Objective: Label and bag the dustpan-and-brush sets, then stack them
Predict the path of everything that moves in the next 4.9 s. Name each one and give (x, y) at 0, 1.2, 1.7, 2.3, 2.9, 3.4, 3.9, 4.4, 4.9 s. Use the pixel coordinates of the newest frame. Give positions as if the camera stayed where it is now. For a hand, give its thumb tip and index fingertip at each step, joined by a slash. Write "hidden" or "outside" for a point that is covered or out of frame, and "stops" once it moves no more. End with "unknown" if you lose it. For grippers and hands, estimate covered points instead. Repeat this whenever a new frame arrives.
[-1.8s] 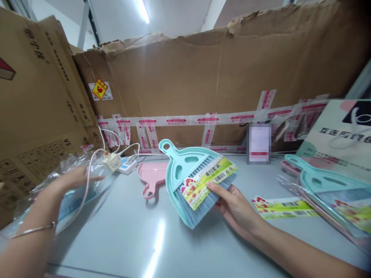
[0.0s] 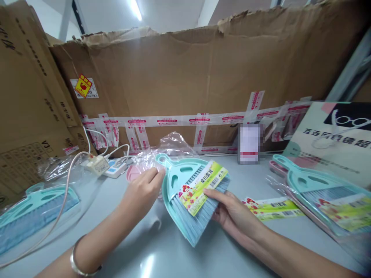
teal dustpan and brush set: (189, 192) (192, 176) (185, 174) (189, 181) (186, 170) (187, 161) (185, 158) (184, 160) (190, 165)
yellow-green label card: (203, 187) (204, 183) (192, 184) (192, 186) (189, 169) (192, 164) (187, 164) (186, 168) (192, 178)
clear plastic bag: (168, 158) (183, 162) (175, 160) (179, 170) (176, 171) (176, 179) (180, 170) (180, 165) (185, 171)
left hand: (159, 177)/(163, 173) (184, 187)/(174, 167) (174, 183)/(168, 167) (172, 183)/(172, 174) (173, 188)/(173, 170) (167, 224)/(167, 163) (166, 187)/(163, 179) (165, 183)/(157, 193) (166, 186)/(149, 161)
right hand: (202, 189)/(199, 186) (204, 185)/(200, 179) (210, 176)/(216, 177) (206, 181)/(201, 180) (206, 179)/(206, 181) (211, 174)/(215, 183) (218, 213)/(219, 156) (212, 180)/(208, 172) (202, 185)/(219, 161)

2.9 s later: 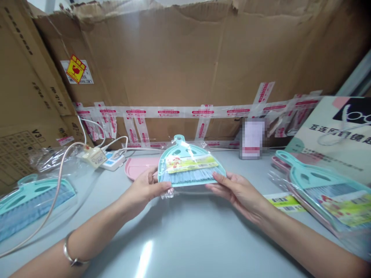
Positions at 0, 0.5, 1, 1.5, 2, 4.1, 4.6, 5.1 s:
teal dustpan and brush set: (188, 164) (190, 154) (187, 152) (186, 153) (193, 159) hidden (345, 186) (338, 187)
yellow-green label card: (191, 163) (195, 158) (189, 157) (189, 161) (195, 172) hidden (366, 195) (361, 198)
clear plastic bag: (185, 164) (189, 173) (192, 163) (188, 156) (194, 162) hidden (348, 193) (341, 193)
pink dustpan: (140, 168) (140, 168) (140, 168) (140, 168) (140, 168) (140, 168) (147, 170) (146, 162)
left hand: (175, 182)/(174, 164) (168, 219)/(168, 156) (167, 181)/(164, 173) (167, 177)/(158, 188) (168, 180)/(150, 153) (163, 174)/(168, 165) (151, 170)/(149, 172) (137, 173)/(143, 175)
right hand: (210, 173)/(209, 176) (217, 169)/(219, 178) (224, 210)/(225, 149) (216, 175)/(212, 166) (206, 180)/(224, 154) unknown

